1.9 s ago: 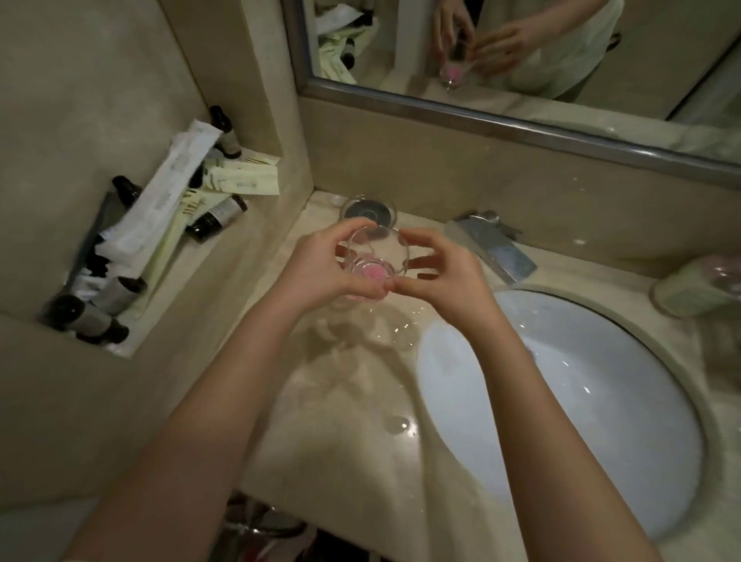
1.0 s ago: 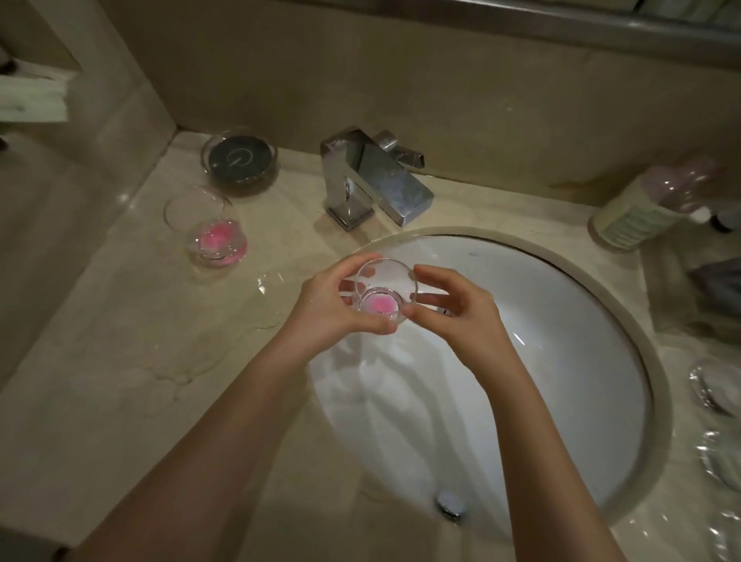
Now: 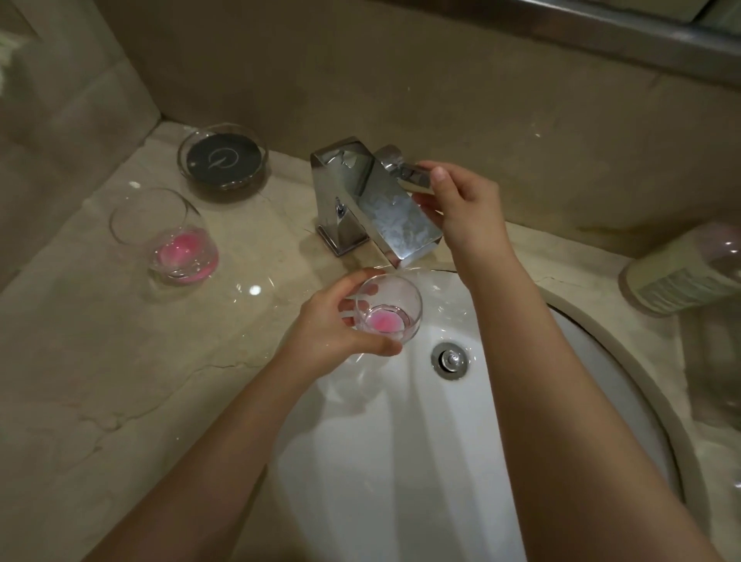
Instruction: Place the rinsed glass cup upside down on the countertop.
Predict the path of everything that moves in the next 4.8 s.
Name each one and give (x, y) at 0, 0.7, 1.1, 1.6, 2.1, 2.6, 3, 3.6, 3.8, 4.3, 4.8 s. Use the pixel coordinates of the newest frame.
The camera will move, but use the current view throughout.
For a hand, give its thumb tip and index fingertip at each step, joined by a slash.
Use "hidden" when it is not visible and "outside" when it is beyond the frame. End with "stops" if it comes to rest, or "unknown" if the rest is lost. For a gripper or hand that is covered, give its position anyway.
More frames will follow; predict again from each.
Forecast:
clear glass cup: (388, 311) (390, 304) (408, 309) (406, 312) (410, 316) (416, 312) (412, 308) (409, 303) (407, 306) (414, 310) (414, 308)
left hand: (400, 353)/(387, 276) (403, 344)/(393, 269) (412, 329)/(401, 270) (420, 307)/(420, 311) (418, 298)/(433, 308) (425, 298)/(438, 304) (420, 296)/(430, 301) (423, 296)/(426, 296) (419, 298)/(425, 293) (425, 304)/(435, 302) (426, 298)/(437, 298)
right hand: (436, 172)/(419, 166) (448, 257)/(423, 263) (441, 294)/(418, 287) (421, 296)/(412, 279) (415, 303)/(413, 289) (432, 309)/(423, 285) (423, 297)/(418, 283) (421, 277)/(400, 288) (408, 301)/(405, 280) (423, 287)/(404, 293) (427, 294)/(414, 289)

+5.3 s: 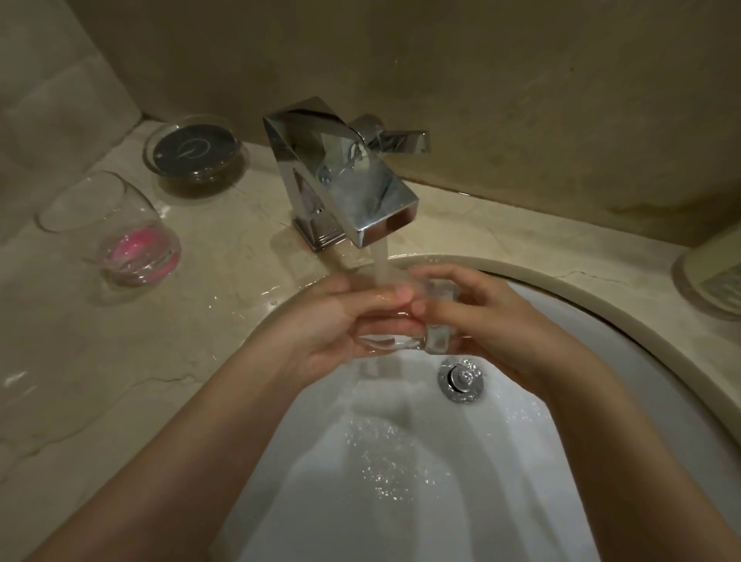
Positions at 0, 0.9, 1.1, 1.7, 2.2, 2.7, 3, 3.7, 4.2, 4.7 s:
clear glass cup: (405, 313) (390, 318) (379, 324) (380, 323) (384, 326) (389, 328) (386, 330) (385, 328) (383, 326) (381, 323)
left hand: (412, 296)/(427, 291) (385, 278)/(373, 242) (386, 298)/(381, 256) (402, 306)/(405, 266) (390, 303)/(402, 263) (399, 301)/(393, 252) (401, 296)/(404, 254) (382, 297)/(391, 254) (375, 292)/(381, 251) (378, 300)/(391, 257)
right hand: (410, 306)/(399, 271) (404, 293)/(404, 245) (400, 302)/(398, 254) (400, 299)/(397, 245) (404, 298)/(393, 249) (414, 291)/(408, 244) (419, 295)/(413, 243) (410, 294)/(406, 252) (406, 289)/(403, 237) (397, 290)/(396, 238)

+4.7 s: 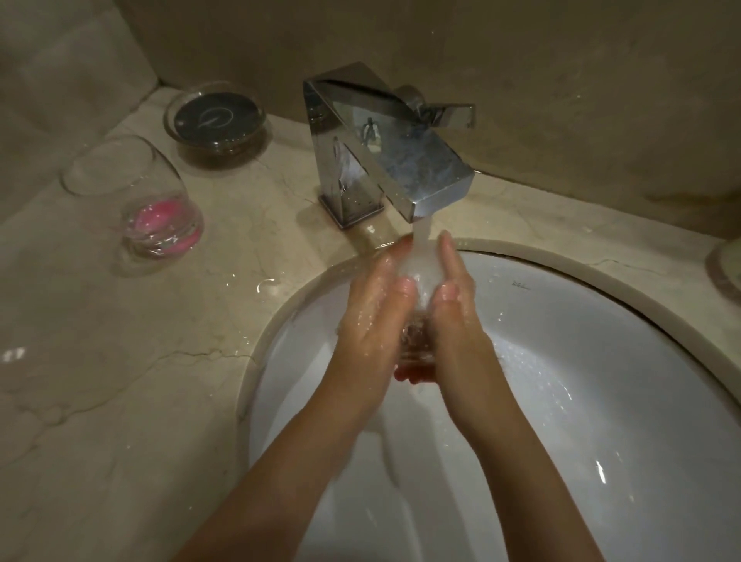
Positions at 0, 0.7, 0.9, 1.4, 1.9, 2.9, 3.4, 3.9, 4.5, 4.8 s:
clear glass cup: (419, 304) (407, 304) (407, 308) (426, 320) (409, 336) (390, 477) outside hidden hidden hidden
chrome faucet lever: (448, 115) (448, 115) (448, 115) (448, 115) (437, 117) (433, 112) stops
left hand: (415, 280)/(433, 236) (406, 280)/(392, 229) (435, 306)/(407, 235) (464, 321)/(434, 253) (441, 334)/(414, 270) (445, 422)/(420, 409) outside/(537, 463) unknown
right hand: (438, 271)/(439, 216) (438, 279)/(442, 223) (457, 288)/(463, 237) (521, 79)/(515, 66) (465, 106)/(469, 86) (445, 386)/(436, 412) outside/(512, 561) unknown

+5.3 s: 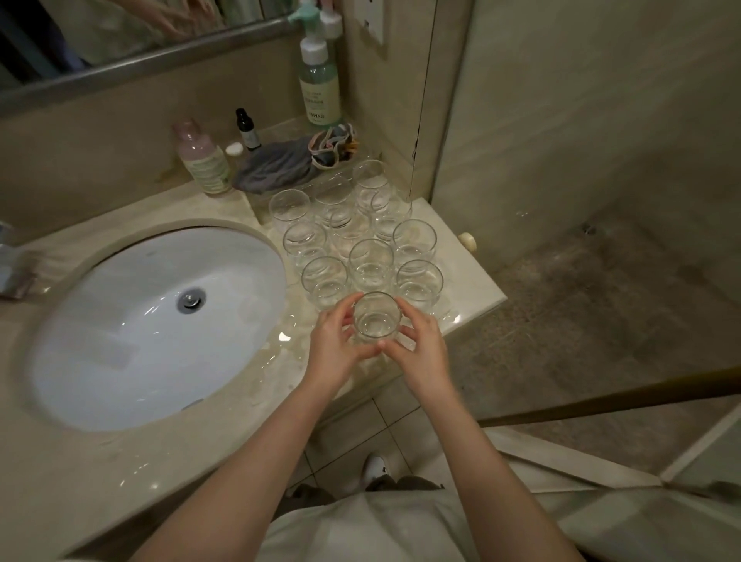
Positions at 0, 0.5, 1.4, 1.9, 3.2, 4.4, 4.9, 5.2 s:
clear glass cup: (376, 319) (374, 311) (356, 326) (356, 326) hidden hidden hidden hidden
clear glass cup: outside outside outside outside outside (57, 305) (66, 304) (58, 297)
left hand: (385, 347)/(362, 294) (377, 340)/(358, 296) (273, 319)/(255, 287) outside outside (51, 307)/(26, 286) (69, 307)/(32, 289) (52, 298)/(29, 283)
right hand: (381, 344)/(397, 298) (374, 337)/(394, 299) (293, 311)/(292, 270) (11, 359)/(8, 325) outside (41, 270)/(48, 265) (1, 222)/(7, 216) (6, 216)/(5, 216)

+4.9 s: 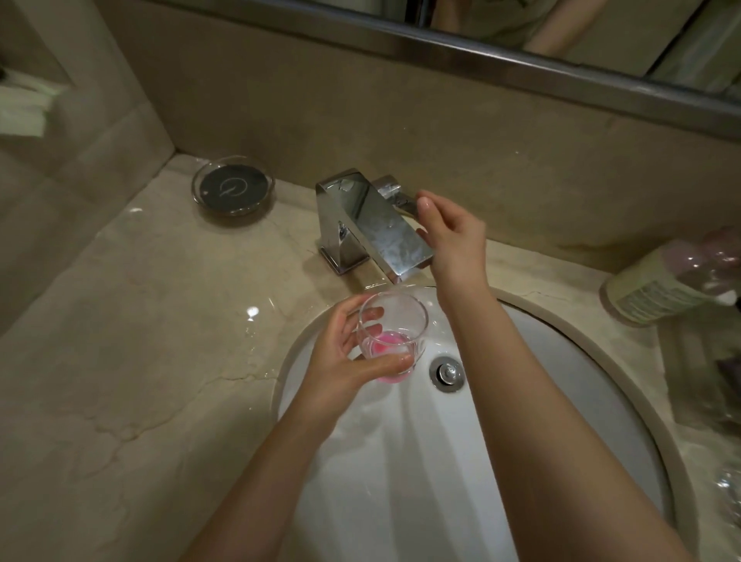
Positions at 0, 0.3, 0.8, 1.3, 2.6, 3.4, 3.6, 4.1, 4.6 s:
clear glass cup: (391, 335) (394, 325) (401, 323) (409, 324) (414, 327) (412, 327) (411, 329) (413, 323) (417, 332)
left hand: (413, 368)/(383, 298) (416, 353)/(384, 288) (422, 346)/(392, 283) (420, 350)/(403, 290) (422, 330)/(435, 327) (425, 334)/(430, 330) (425, 326)/(427, 320) (425, 320)/(427, 314) (439, 331)/(437, 328)
right hand: (418, 202)/(419, 193) (425, 198)/(416, 192) (428, 192)/(419, 191) (443, 305)/(402, 308) (426, 320)/(420, 304) (427, 307)/(414, 319) (426, 326)/(418, 308) (430, 310)/(417, 309) (425, 310)/(418, 299)

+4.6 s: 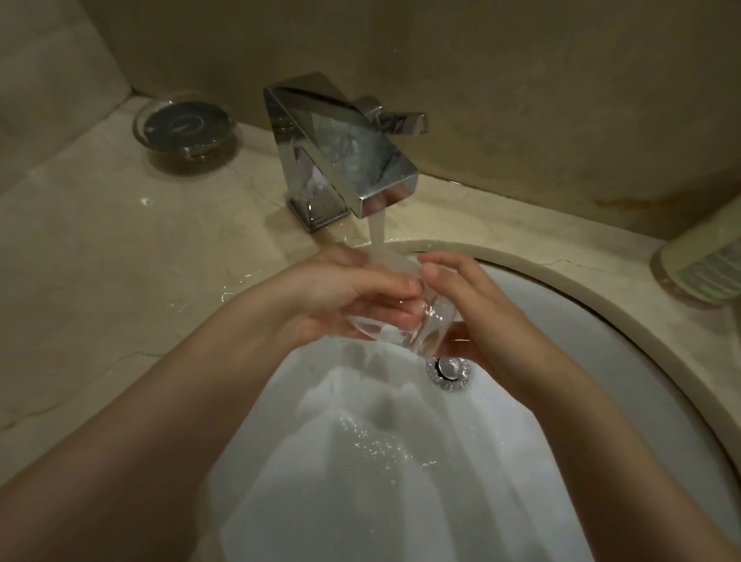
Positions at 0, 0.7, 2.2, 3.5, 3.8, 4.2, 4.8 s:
clear glass cup: (403, 304) (375, 292) (376, 293) (381, 318) (369, 313) (351, 309) (313, 372)
left hand: (429, 297)/(428, 294) (383, 265)/(363, 220) (386, 262)/(383, 221) (403, 347)/(372, 277) (399, 348)/(367, 274) (379, 351)/(357, 267) (320, 414)/(322, 299)
right hand: (412, 270)/(404, 258) (399, 280)/(396, 227) (405, 258)/(397, 217) (438, 282)/(433, 260) (460, 182)/(439, 190) (428, 103)/(399, 132) (350, 327)/(367, 305)

